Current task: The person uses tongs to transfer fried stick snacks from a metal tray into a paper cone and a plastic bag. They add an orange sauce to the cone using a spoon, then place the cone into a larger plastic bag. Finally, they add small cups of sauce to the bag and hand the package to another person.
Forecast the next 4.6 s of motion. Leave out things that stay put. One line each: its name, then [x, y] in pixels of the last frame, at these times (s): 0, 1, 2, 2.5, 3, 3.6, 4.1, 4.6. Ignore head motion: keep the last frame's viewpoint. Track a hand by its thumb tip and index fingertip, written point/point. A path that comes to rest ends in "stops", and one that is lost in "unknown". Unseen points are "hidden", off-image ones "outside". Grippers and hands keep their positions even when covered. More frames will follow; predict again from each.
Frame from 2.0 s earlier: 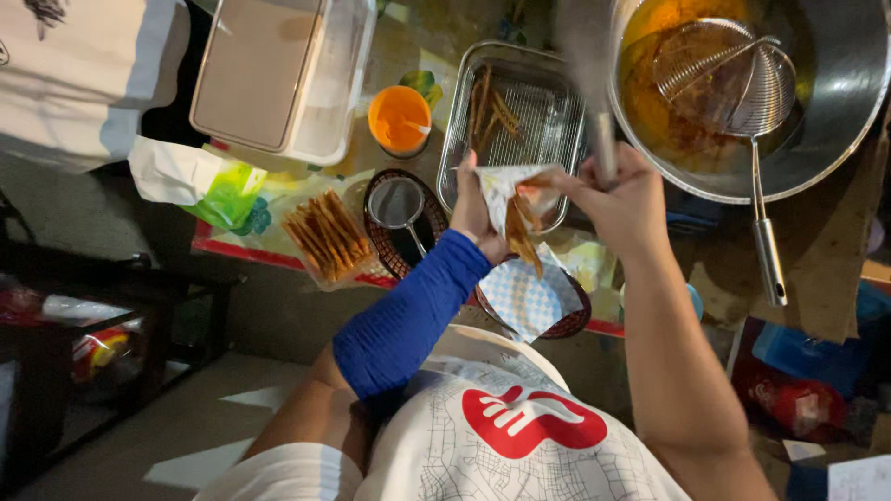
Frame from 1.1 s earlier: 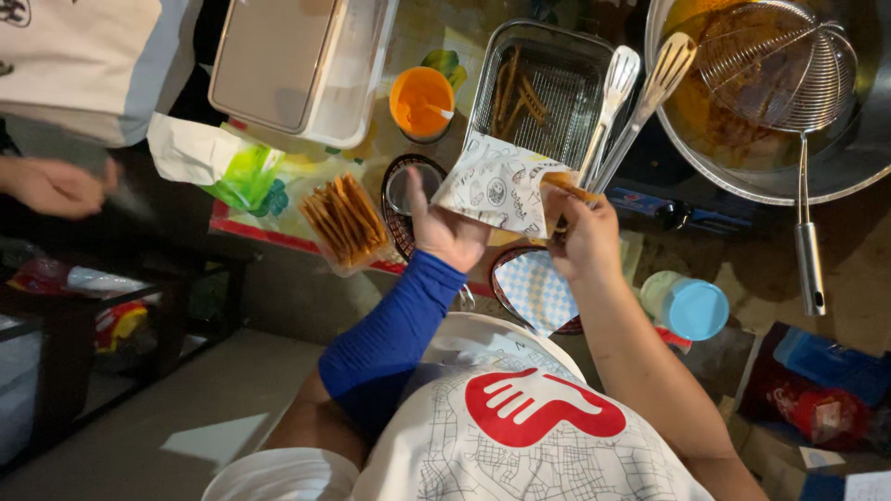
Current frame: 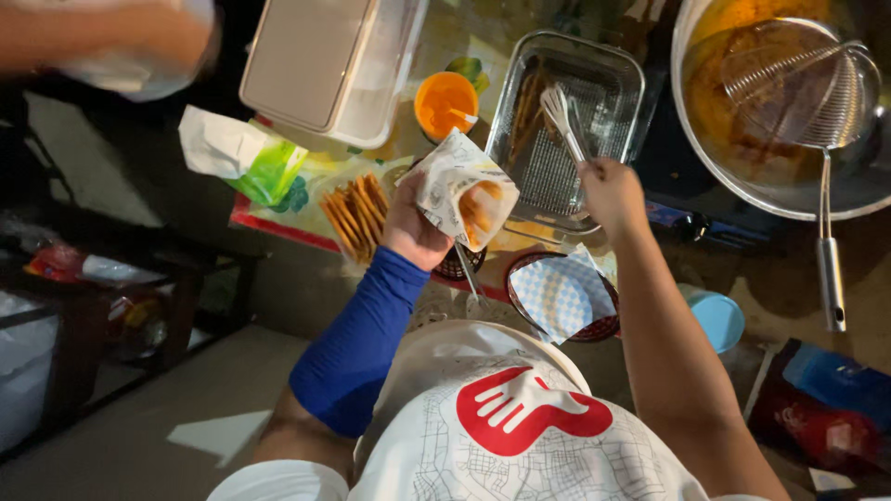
printed paper fries cone: [464, 191] [475, 164] [533, 179] [502, 170] [503, 154] [462, 146] [468, 153] [479, 146]
metal tongs: [571, 139] [599, 181] [576, 260] [571, 239] [586, 212] [592, 162] [566, 157] [602, 197]
bunch of fried sticks: [526, 111] [526, 111] [526, 111] [526, 111] [526, 111] [526, 111] [526, 111] [573, 140]
left hand: [417, 170]/[445, 158] [443, 148]/[466, 137] [484, 147]/[526, 147] [444, 152]/[507, 126] [464, 135]/[508, 131] [425, 127]/[460, 114] [429, 133]/[467, 120] [444, 135]/[475, 124]
right hand: [582, 166]/[587, 174] [613, 222]/[622, 208] [599, 284]/[596, 265] [594, 268]/[580, 255] [602, 256]/[610, 231] [605, 194]/[598, 200] [582, 184]/[577, 184] [634, 229]/[622, 232]

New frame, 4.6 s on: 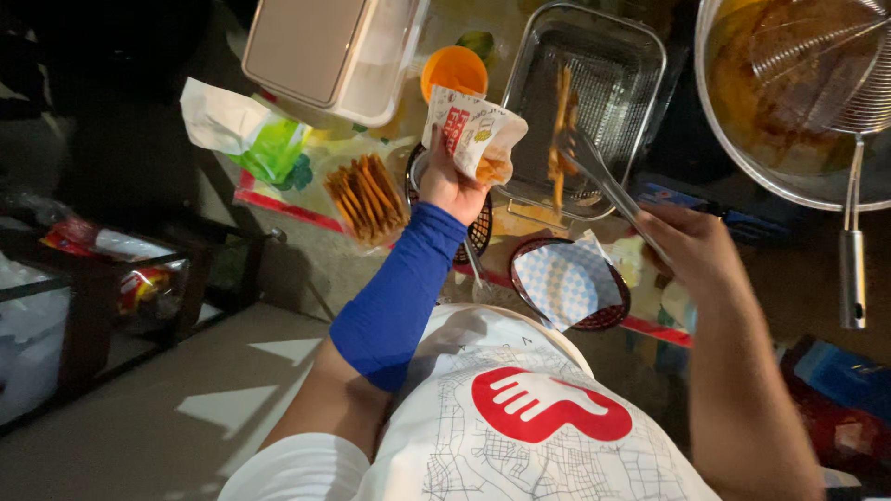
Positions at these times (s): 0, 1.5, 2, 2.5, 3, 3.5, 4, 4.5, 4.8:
printed paper fries cone: [473, 136] [545, 143] [539, 130] [502, 151] [568, 106] [620, 142] [553, 122] [501, 126] [531, 113]
metal tongs: [607, 182] [658, 135] [622, 139] [594, 142] [667, 230] [748, 236] [741, 173] [612, 116] [704, 190]
bunch of fried sticks: [562, 134] [569, 161] hidden hidden hidden hidden hidden hidden hidden
single fried stick: hidden hidden hidden hidden hidden [616, 85] [616, 85] [606, 68] [691, 109]
left hand: [436, 128]/[467, 114] [515, 139]/[538, 132] [511, 113]/[528, 109] [478, 143]/[497, 133] [555, 98]/[571, 85] [602, 136]/[614, 132] [525, 115]/[549, 97] [466, 115]/[497, 97] [501, 103]/[528, 91]
right hand: [643, 216]/[632, 218] [723, 159]/[753, 168] [668, 226]/[662, 211] [624, 226]/[613, 212] [748, 321]/[745, 284] [833, 300]/[829, 276] [790, 246]/[806, 215] [643, 154]/[647, 142] [759, 247]/[764, 221]

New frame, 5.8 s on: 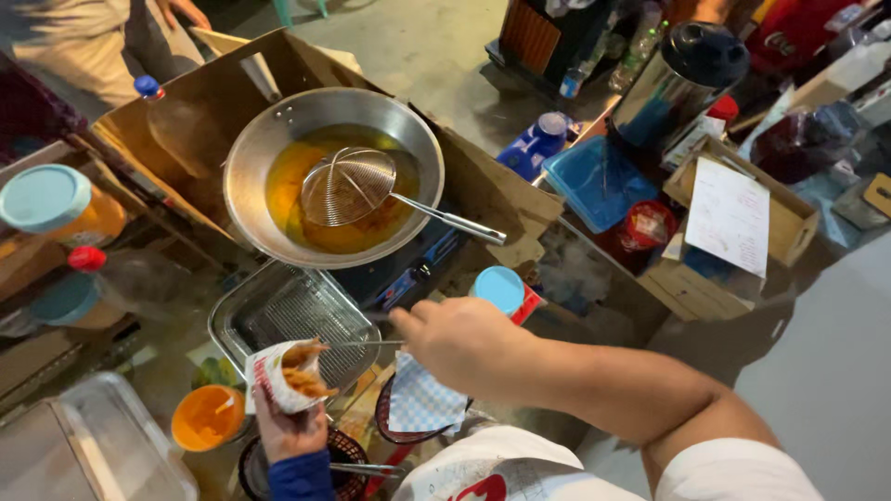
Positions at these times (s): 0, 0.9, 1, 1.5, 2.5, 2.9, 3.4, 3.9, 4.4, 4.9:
printed paper fries cone: [287, 376] [341, 362] [364, 356] [401, 366] outside outside outside outside outside outside
metal tongs: [366, 342] [360, 319] [294, 303] stops
small plastic spoon: [220, 408] [220, 408] [220, 408] [220, 408] [220, 408] [164, 414] [167, 394] [173, 396] [165, 413] [190, 382]
left hand: [252, 387]/[267, 362] [312, 370]/[325, 347] [334, 364]/[354, 344] [350, 397]/[391, 389] outside outside outside outside outside outside
right hand: [423, 355]/[401, 315] [382, 338]/[371, 304] [380, 361]/[348, 317] [412, 370]/[389, 349] [252, 417]/[250, 400] [216, 370]/[239, 355] [217, 359]/[242, 347] [211, 359]/[243, 350] [369, 259]/[365, 289] [236, 332]/[251, 327]

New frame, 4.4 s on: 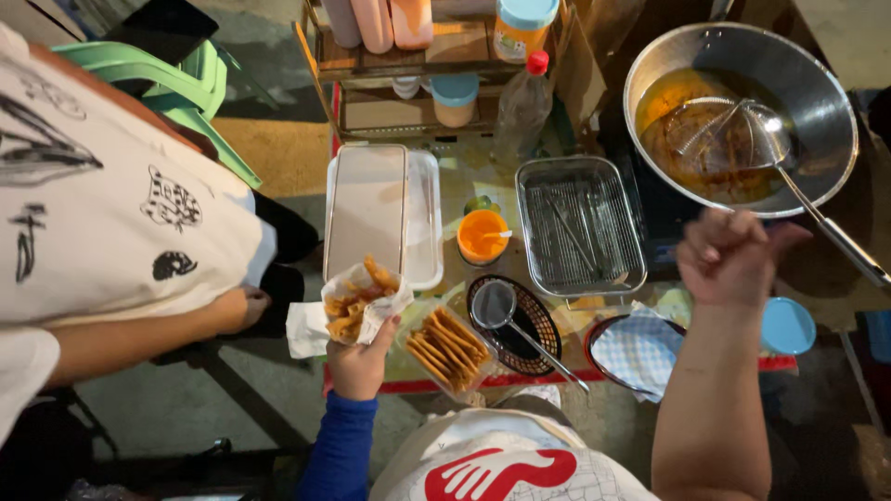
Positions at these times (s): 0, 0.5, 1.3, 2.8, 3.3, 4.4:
printed paper fries cone: [365, 303] [363, 304] [361, 310] [367, 307] [367, 309] [398, 288]
left hand: [393, 320]/[384, 307] [393, 321]/[383, 309] [391, 323]/[380, 309] [394, 326]/[385, 313] [393, 325]/[383, 311] [413, 310]/[402, 293]
right hand: [762, 225]/[719, 248] [518, 221]/[523, 225] [504, 231]/[518, 235] [524, 230]/[529, 238] [530, 231]/[534, 242] [539, 232]/[539, 243]

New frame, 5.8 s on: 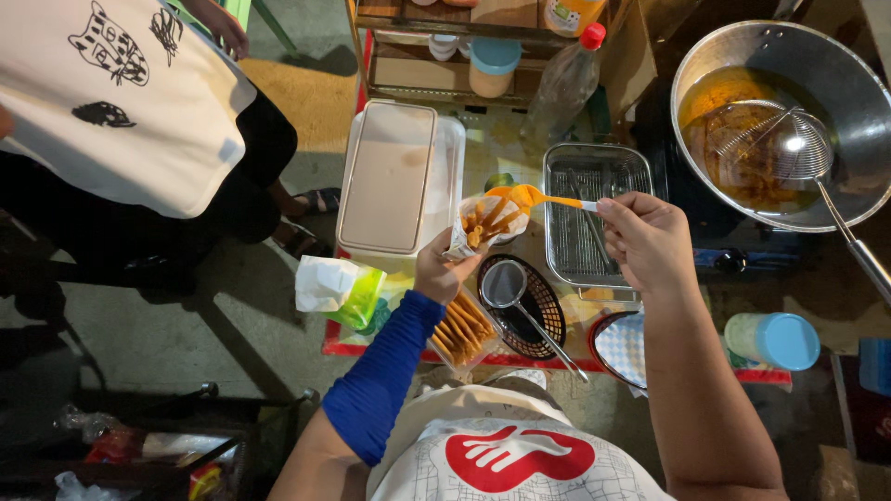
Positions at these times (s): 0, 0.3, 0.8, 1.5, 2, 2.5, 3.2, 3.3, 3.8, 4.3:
printed paper fries cone: [486, 224] [487, 226] [488, 223] [492, 225] [501, 219] [508, 222] [496, 218] stops
small plastic spoon: [555, 200] [555, 205] [556, 202] [562, 205] [561, 203] [541, 214] [545, 214] [543, 218] [534, 226] [540, 211]
left hand: [482, 256]/[478, 230] [481, 254]/[478, 230] [484, 254]/[480, 230] [486, 255]/[481, 229] [493, 252]/[487, 222] [499, 255]/[493, 231] [490, 250]/[487, 222] [490, 251]/[489, 226] [494, 253]/[491, 228] [501, 252]/[493, 233]
right hand: [604, 201]/[605, 212] [603, 204]/[603, 215] [604, 202]/[605, 214] [610, 205]/[610, 214] [605, 206]/[605, 214] [581, 213]/[582, 220] [586, 217]/[590, 223] [584, 219]/[587, 224] [570, 227]/[573, 232] [564, 230]/[574, 231]

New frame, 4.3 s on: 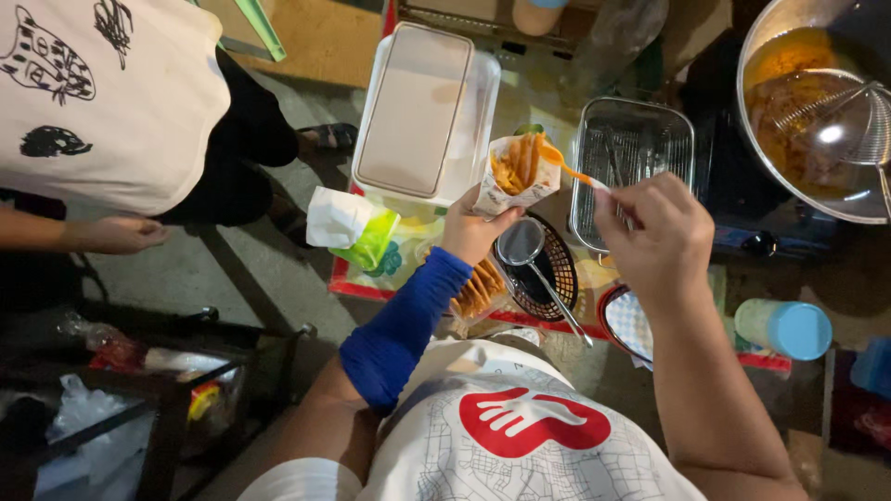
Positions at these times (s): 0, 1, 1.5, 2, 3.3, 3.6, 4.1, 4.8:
printed paper fries cone: [519, 171] [443, 176] [466, 247] [494, 213] [440, 241] [397, 293] [442, 289] [433, 228]
small plastic spoon: [574, 173] [587, 158] [548, 157] [573, 157] [543, 156] [491, 149] stops
left hand: [518, 211]/[511, 189] [463, 212]/[453, 194] [452, 257]/[440, 233] [494, 240]/[477, 216] [447, 263]/[436, 251] [415, 309]/[404, 297] [445, 319]/[422, 292] [421, 247]/[411, 231]
right hand: [597, 195]/[609, 198] [619, 164]/[620, 178] [555, 160]/[566, 162] [602, 159]/[606, 171] [572, 152]/[578, 159] [504, 184]/[515, 146] [453, 312]/[439, 280] [437, 243]/[435, 212]

